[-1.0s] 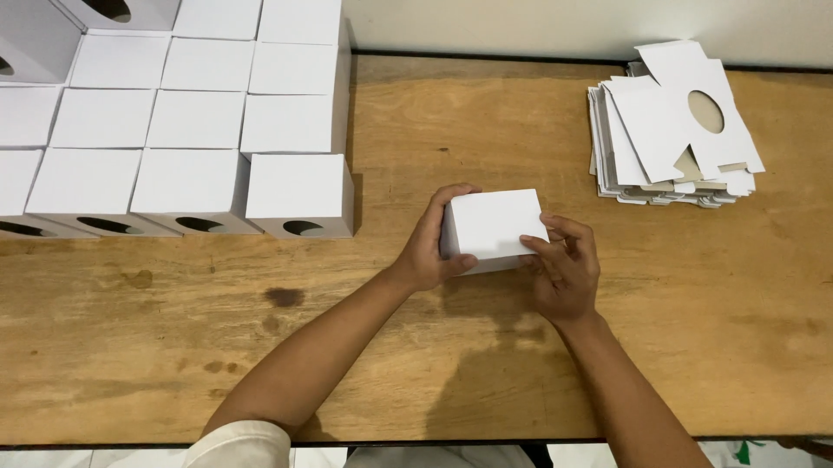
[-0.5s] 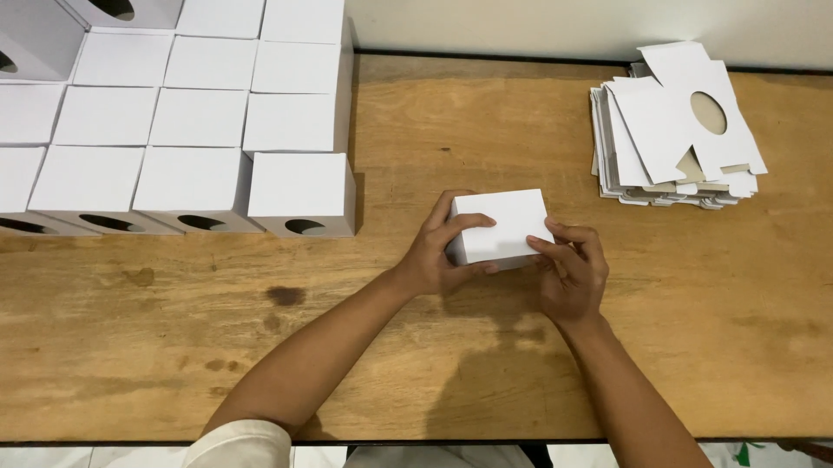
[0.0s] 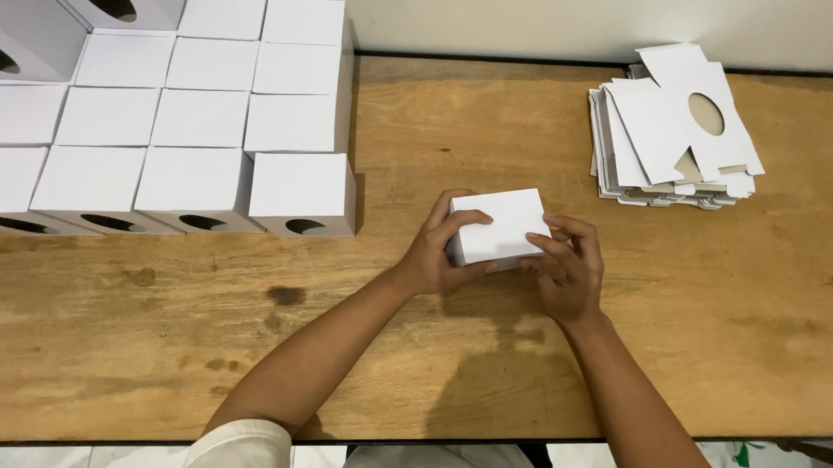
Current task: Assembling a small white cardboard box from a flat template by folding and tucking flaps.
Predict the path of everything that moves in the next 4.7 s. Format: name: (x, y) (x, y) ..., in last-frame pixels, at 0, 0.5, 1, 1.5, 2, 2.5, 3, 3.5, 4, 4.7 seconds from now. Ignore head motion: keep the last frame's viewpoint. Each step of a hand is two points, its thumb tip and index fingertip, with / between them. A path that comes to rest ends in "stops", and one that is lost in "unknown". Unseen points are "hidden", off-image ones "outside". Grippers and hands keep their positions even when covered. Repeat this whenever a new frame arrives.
small white cardboard box with oval window: (498, 229) (499, 230) (501, 234) (513, 240) (507, 240) (509, 218) (500, 221) (493, 214) (473, 211) (428, 191)
left hand: (497, 266)/(490, 221) (498, 268)/(490, 222) (499, 273)/(488, 216) (501, 286)/(492, 211) (500, 288)/(496, 216) (486, 266)/(487, 212) (497, 257)/(474, 202) (473, 222)/(461, 196) (437, 223)/(417, 190) (397, 229)/(381, 186)
right hand: (526, 254)/(528, 236) (525, 253)/(528, 237) (520, 255)/(522, 242) (531, 261)/(528, 248) (526, 265)/(518, 256) (533, 240)/(524, 244) (501, 274)/(524, 222) (503, 254)/(521, 217) (486, 254)/(502, 207) (453, 232)/(464, 178)

